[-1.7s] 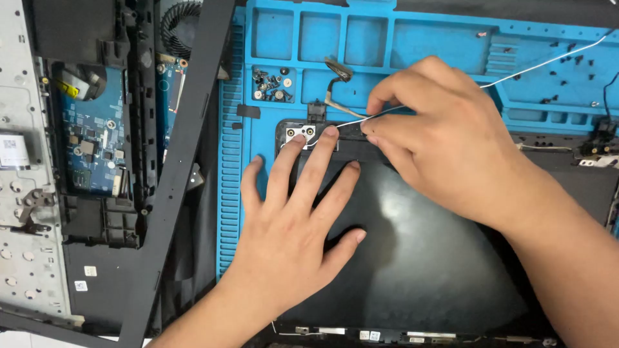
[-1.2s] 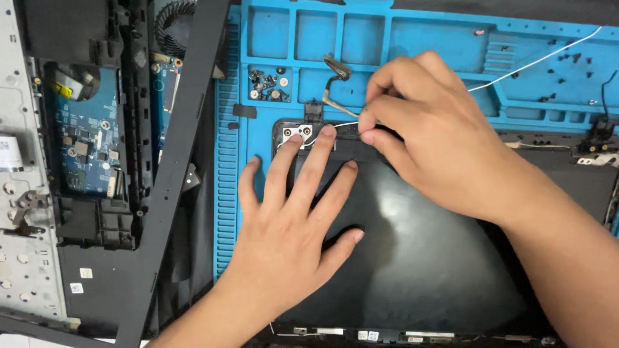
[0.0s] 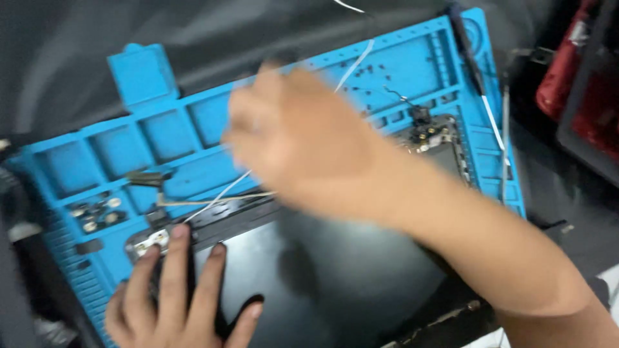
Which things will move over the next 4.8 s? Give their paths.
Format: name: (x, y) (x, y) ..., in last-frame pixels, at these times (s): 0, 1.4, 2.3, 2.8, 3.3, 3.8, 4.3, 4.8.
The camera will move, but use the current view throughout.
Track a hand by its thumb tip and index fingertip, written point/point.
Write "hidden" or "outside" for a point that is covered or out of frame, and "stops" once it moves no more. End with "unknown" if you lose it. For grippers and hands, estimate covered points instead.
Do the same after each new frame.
thin white antenna wire: (237, 182) (175, 208) (208, 206) (173, 215) (201, 203) (212, 196) stops
left hand: (257, 291)/(213, 245) (236, 294)/(201, 237) (239, 293)/(203, 234) (239, 294)/(201, 234) (239, 293)/(205, 233) (237, 292)/(208, 233) (246, 297)/(212, 234) (246, 296)/(214, 233)
right hand: (250, 163)/(242, 141) (204, 201)/(204, 195) (251, 200)/(242, 194) (245, 221)/(215, 210) (252, 195)/(231, 197) (251, 187)/(241, 183) (246, 181)/(245, 183) (271, 199)/(269, 194)

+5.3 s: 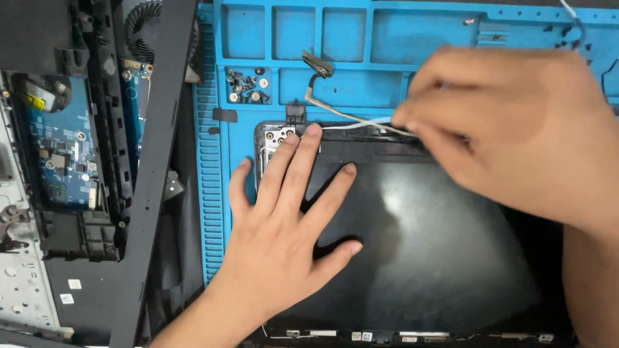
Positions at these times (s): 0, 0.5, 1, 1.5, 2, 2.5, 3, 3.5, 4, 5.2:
thin white antenna wire: (381, 121) (396, 101) (463, 120) (463, 120) (463, 120) (478, 129) (423, 105) stops
beige display cable with connector: (392, 130) (393, 129) (414, 128) (418, 136) (423, 158) (455, 157) (446, 154) (451, 154) stops
left hand: (356, 247)/(348, 169) (356, 245)/(347, 167) (366, 269)/(353, 197) (338, 130)/(355, 80) (283, 108)/(298, 86) (380, 177)/(401, 162) (403, 183)/(404, 152) (438, 161)/(415, 169) (428, 156)/(452, 137) (426, 166)/(437, 153)
right hand: (412, 126)/(409, 122) (421, 147)/(429, 136) (445, 136)/(432, 123) (448, 144)/(428, 132) (455, 164)/(438, 153) (545, 106)/(541, 81) (496, 163)/(482, 159) (484, 169)/(471, 160) (481, 170)/(469, 160) (487, 168)/(473, 158)

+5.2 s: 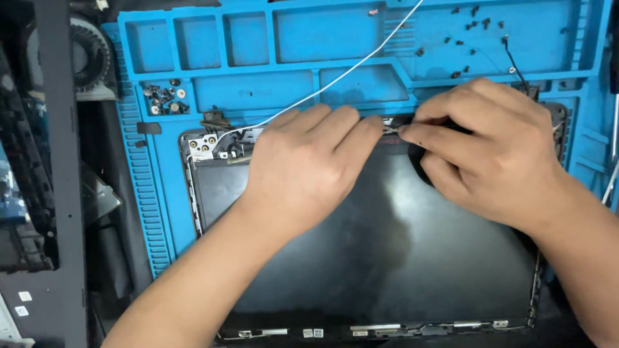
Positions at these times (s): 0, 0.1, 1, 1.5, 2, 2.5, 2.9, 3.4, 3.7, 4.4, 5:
beige display cable with connector: (391, 130) (393, 129) (379, 132) (380, 131) (380, 129) (385, 130) (389, 126) (392, 127) (376, 125) (362, 123) (350, 124)
left hand: (362, 146)/(369, 131) (369, 145)/(378, 122) (368, 134)/(352, 136) (366, 136)/(353, 136) (357, 131)/(354, 127) (372, 135)/(365, 128) (365, 134)/(364, 125) (359, 135)/(359, 131) (360, 127)/(353, 124) (334, 133)/(337, 131) (319, 137)/(329, 128)
right hand: (429, 142)/(408, 132) (428, 142)/(407, 132) (426, 151)/(394, 139) (423, 156)/(399, 143) (430, 159)/(398, 140) (430, 153)/(402, 139) (421, 169)/(399, 134) (430, 148)/(405, 134) (427, 153)/(398, 136) (414, 160)/(380, 129) (412, 164)/(368, 128)

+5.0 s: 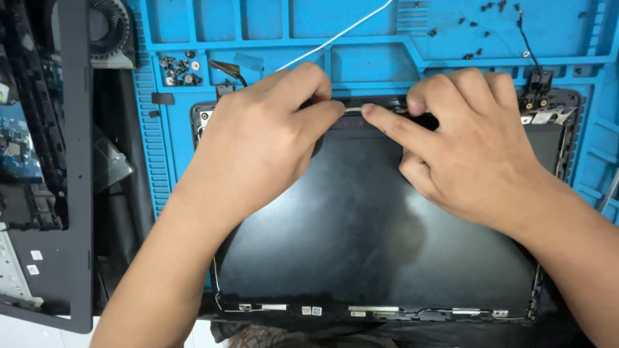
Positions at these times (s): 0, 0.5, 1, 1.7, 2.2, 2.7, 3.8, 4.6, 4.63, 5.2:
beige display cable with connector: (353, 110) (349, 111) (329, 108) (325, 113) (322, 111) (330, 106) (285, 109) (280, 110) (279, 110) (275, 116)
left hand: (321, 122)/(332, 113) (310, 128)/(320, 120) (305, 131)/(306, 115) (301, 137)/(302, 116) (299, 127)/(300, 109) (306, 124)/(296, 121) (227, 115)/(224, 115) (234, 116)/(231, 119) (235, 119)/(232, 122) (253, 112)/(253, 110)
right hand: (413, 154)/(371, 115) (409, 154)/(368, 116) (378, 148)/(345, 113) (374, 144)/(342, 118) (372, 146)/(336, 118) (354, 154)/(327, 110) (345, 161)/(315, 112) (342, 160)/(304, 112) (342, 160)/(304, 112) (332, 166)/(291, 122)

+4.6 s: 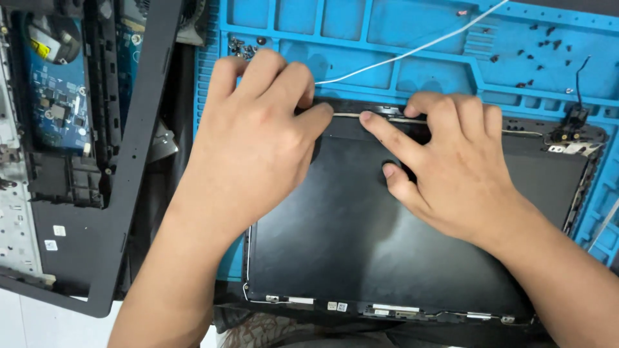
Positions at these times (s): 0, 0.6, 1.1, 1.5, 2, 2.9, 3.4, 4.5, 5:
beige display cable with connector: (348, 115) (347, 114) (380, 111) (337, 103) (338, 104) (336, 104) (336, 108) (330, 102) (329, 103)
left hand: (314, 119)/(312, 121) (322, 113)/(323, 110) (330, 110)/(326, 108) (287, 101)/(292, 86) (275, 110)/(285, 86) (304, 96)/(279, 82) (300, 110)/(276, 102) (283, 88)/(281, 81) (287, 94)/(292, 87)
right hand: (389, 169)/(366, 120) (385, 174)/(358, 128) (358, 172)/(350, 118) (358, 173)/(347, 122) (358, 173)/(348, 121) (354, 171)/(344, 123) (352, 174)/(346, 119) (350, 173)/(342, 123) (350, 175)/(340, 122)

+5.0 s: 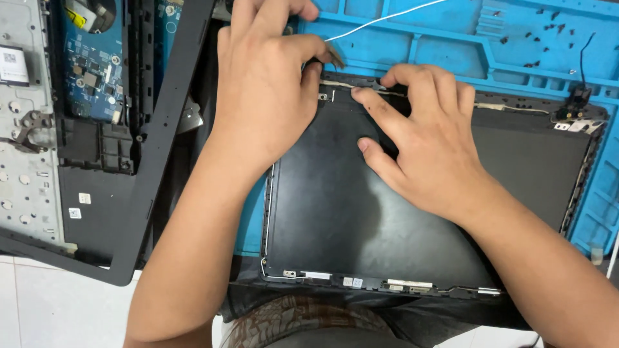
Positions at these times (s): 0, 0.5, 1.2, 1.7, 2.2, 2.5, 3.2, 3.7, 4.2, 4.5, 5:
thin white antenna wire: (372, 22) (372, 22) (339, 22) (272, 24) (294, 54) (184, 113) (186, 124) (188, 126) (188, 121) (184, 121) (319, 80)
beige display cable with connector: (344, 85) (344, 84) (343, 86) (344, 85) (359, 92) stops
left hand: (313, 67)/(320, 59) (305, 74)/(310, 37) (283, 64)/(290, 33) (301, 39)/(280, 54) (247, 82)/(251, 68) (241, 156)/(246, 151) (292, 148)/(297, 127) (281, 128)/(288, 95) (286, 110)/(284, 98) (289, 100)/(292, 87) (283, 95)/(300, 84)
right hand: (365, 147)/(359, 97) (365, 147)/(358, 98) (363, 147)/(356, 98) (363, 147)/(359, 96) (372, 139)/(377, 100) (372, 131)/(379, 89) (380, 165)/(364, 135) (321, 96)/(327, 75) (334, 82)/(339, 77) (343, 80)/(338, 74) (342, 81)/(332, 73)

